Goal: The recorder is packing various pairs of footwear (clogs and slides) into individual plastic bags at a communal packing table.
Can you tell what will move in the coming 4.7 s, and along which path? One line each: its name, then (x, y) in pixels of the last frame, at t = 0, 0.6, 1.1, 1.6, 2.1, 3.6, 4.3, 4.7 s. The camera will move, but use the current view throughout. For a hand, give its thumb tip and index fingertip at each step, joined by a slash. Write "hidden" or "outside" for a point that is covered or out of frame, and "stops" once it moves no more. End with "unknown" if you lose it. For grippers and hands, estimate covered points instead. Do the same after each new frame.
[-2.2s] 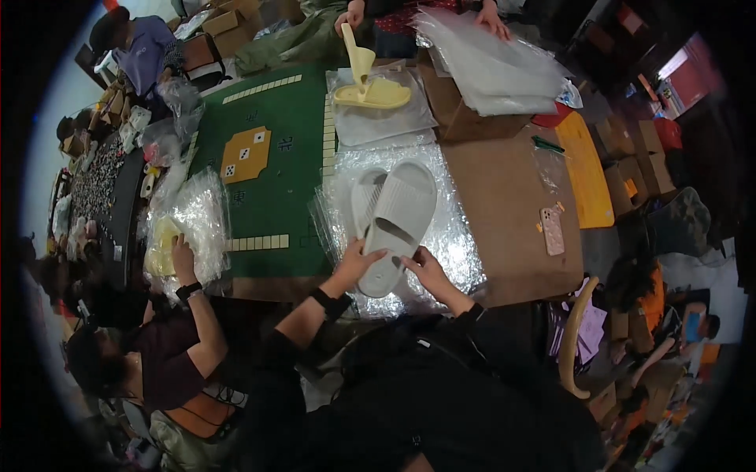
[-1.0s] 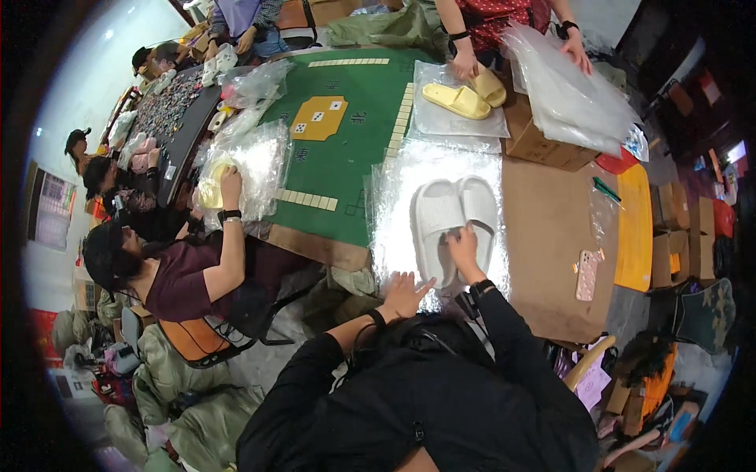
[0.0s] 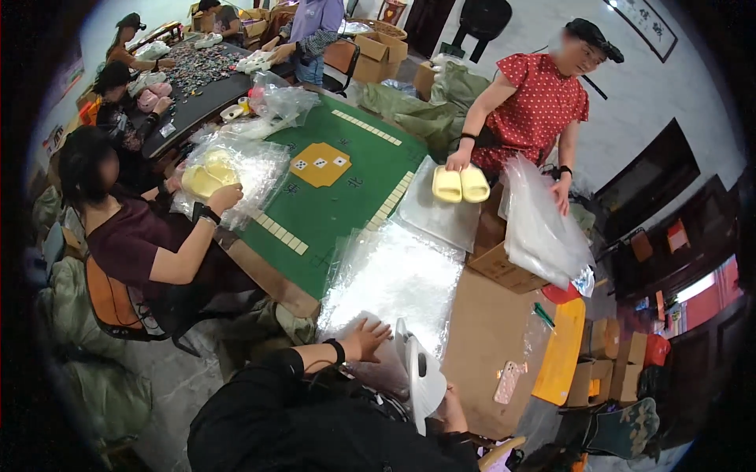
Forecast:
pair of light grey slides: (419, 375) (394, 388) (394, 400) (390, 396) (406, 381) (413, 324) (388, 308) (296, 286)
clear plastic packing bag: hidden hidden hidden (405, 308) (407, 297) (411, 328) (393, 311) (297, 292)
green woven sack: (262, 330) (262, 330) (262, 330) (262, 330) (262, 330) (262, 330) (262, 330) (260, 358)
left hand: (379, 357)/(389, 332) (362, 327)/(370, 302) (351, 340)/(376, 334) (366, 341)/(373, 337) (388, 327)/(393, 324) (388, 368)/(411, 365) (367, 369)/(377, 353) (276, 390)/(277, 386)
right hand: (436, 386)/(432, 382) (414, 390)/(406, 388) (411, 405)/(403, 398) (406, 402)/(398, 396) (423, 390)/(419, 382) (409, 340)/(418, 333) (419, 313)/(423, 302) (317, 349)/(297, 343)

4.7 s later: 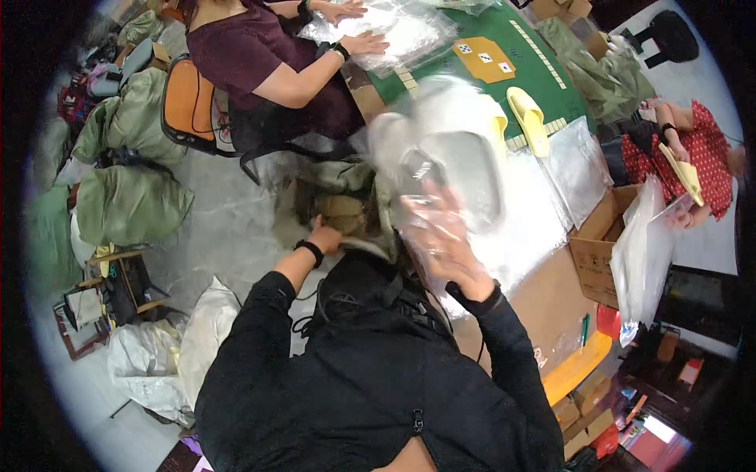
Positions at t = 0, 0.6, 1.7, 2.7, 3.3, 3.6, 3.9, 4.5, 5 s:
pair of light grey slides: (439, 159) (362, 215) (348, 209) hidden hidden hidden hidden hidden hidden
clear plastic packing bag: (437, 165) (361, 217) (348, 209) hidden hidden hidden hidden hidden hidden
green woven sack: (333, 210) (330, 215) (335, 200) (342, 192) stops
crumpled clear plastic bag: hidden hidden (529, 24) (498, 107) (530, 186) (537, 184) (609, 139) (573, 155) hidden
left hand: (329, 249)/(332, 244) (312, 270)/(311, 269) (329, 249)/(326, 244) (474, 123)/(490, 115) (540, 223)/(535, 223) (478, 228)/(494, 217) (449, 236)/(468, 227) (443, 242)/(461, 232) (449, 244)/(469, 235)
right hand: (421, 235)/(406, 218) (342, 244)/(342, 236) (357, 238)/(358, 230) (444, 254)/(455, 246) (503, 222)/(519, 224) (573, 185)/(566, 180) (639, 165)/(635, 155) (589, 188)/(598, 197) (539, 95)/(547, 96)

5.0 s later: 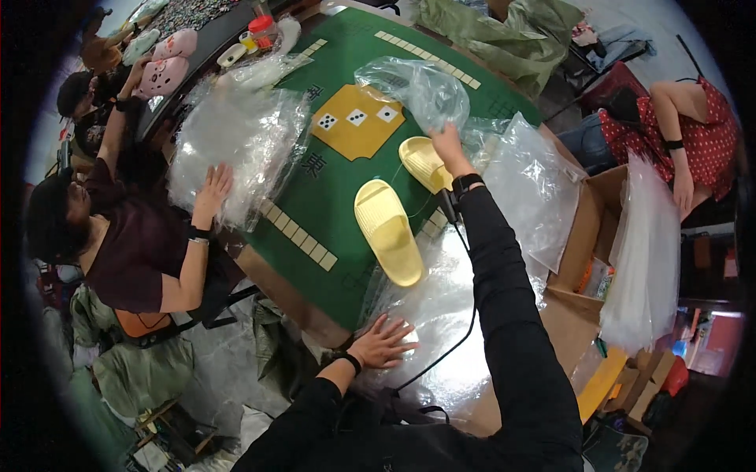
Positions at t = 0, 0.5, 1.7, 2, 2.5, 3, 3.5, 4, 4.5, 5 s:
crumpled clear plastic bag: (419, 92) (515, 117) (529, 201) (540, 210) stops
yellow slide: (389, 231) (389, 231) (389, 231) (389, 231) (381, 201) (390, 196) hidden hidden hidden hidden
yellow slide: (423, 163) (423, 163) (423, 163) (430, 178) (432, 171) (476, 156) hidden hidden hidden hidden
phone in pink case: (539, 411) (539, 411) (539, 411) (539, 411) (539, 411) (539, 411) (539, 411) (539, 411) (540, 395) (546, 404)
right hand: (430, 126)/(443, 116) (512, 201)/(512, 196) (525, 227)/(532, 225) (418, 225)/(414, 217) (402, 214)/(401, 189) (395, 286)/(399, 268) unknown

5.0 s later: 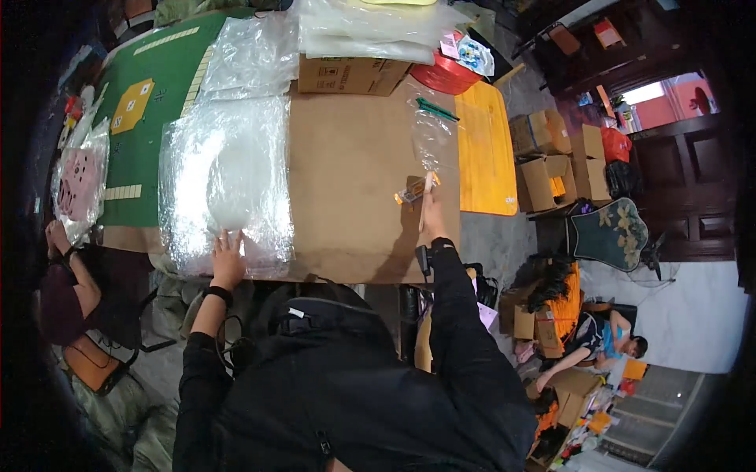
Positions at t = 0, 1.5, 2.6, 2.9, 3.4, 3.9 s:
phone in pink case: (425, 201) (406, 196) stops
left hand: (242, 259)/(239, 230) (228, 262)/(224, 240) (196, 219)/(193, 216) (192, 225)/(177, 220) (172, 230)/(153, 217) (220, 268)/(220, 243)
right hand: (425, 194)/(428, 193) (343, 190)/(358, 182) (261, 210)/(271, 215) (257, 210)/(265, 206) (247, 101)/(249, 78) (277, 84)/(281, 75)

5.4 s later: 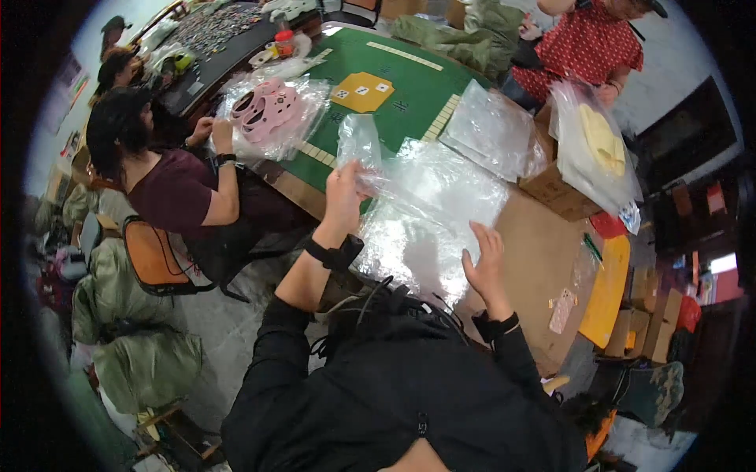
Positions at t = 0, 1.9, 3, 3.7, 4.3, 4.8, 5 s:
pair of pink clogs: (269, 112) (269, 112) (269, 112) (269, 112) (387, 129) (394, 135) (392, 127)
left hand: (355, 162)/(368, 166) (251, 424)/outside (429, 200)/(433, 195) (404, 220)/(412, 210) (416, 272)/(421, 249) (424, 273)/(428, 250) (423, 275)/(426, 250)
right hand: (467, 252)/(473, 225) (392, 236)/(428, 219) (437, 241)/(438, 236) (433, 243)/(444, 236) (388, 138)/(385, 122) (393, 121)/(394, 122) (413, 123)/(406, 116)

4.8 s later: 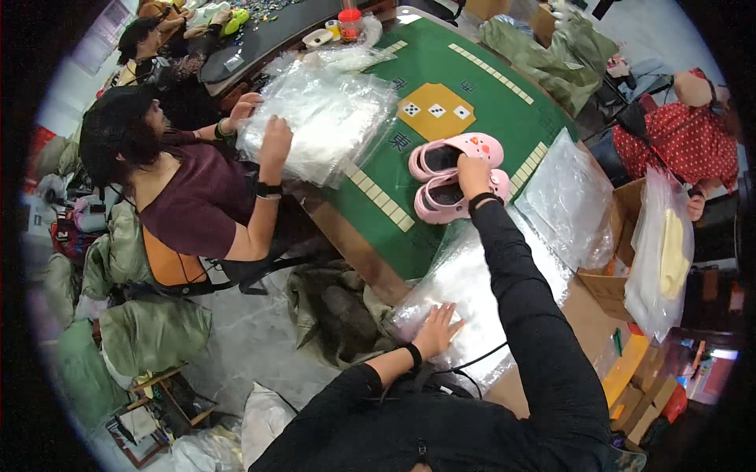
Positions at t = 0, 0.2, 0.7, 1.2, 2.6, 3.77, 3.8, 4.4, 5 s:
pair of pink clogs: (461, 176) (463, 177) (514, 320) (517, 325) (508, 323) (508, 323) (508, 323) (508, 318) (499, 311)
crumpled clear plastic bag: hidden hidden (421, 158) (452, 175) (553, 189) (573, 196) (575, 201) (566, 196) (566, 196)
left hand: (452, 341)/(464, 319) (451, 342)/(462, 317) (446, 331)/(456, 312) (467, 197)/(471, 164) (540, 130)/(542, 130) (529, 195)/(532, 189) (528, 201)/(530, 197) (526, 225)/(537, 207) (417, 349)/(435, 340)
right hand: (465, 162)/(466, 162) (490, 180)/(485, 170) (522, 322)/(521, 313) (502, 346)/(506, 331) (593, 203)/(608, 194) (587, 263)/(602, 244) (583, 266)/(602, 247) (511, 348)/(517, 338) (487, 321)/(496, 313)

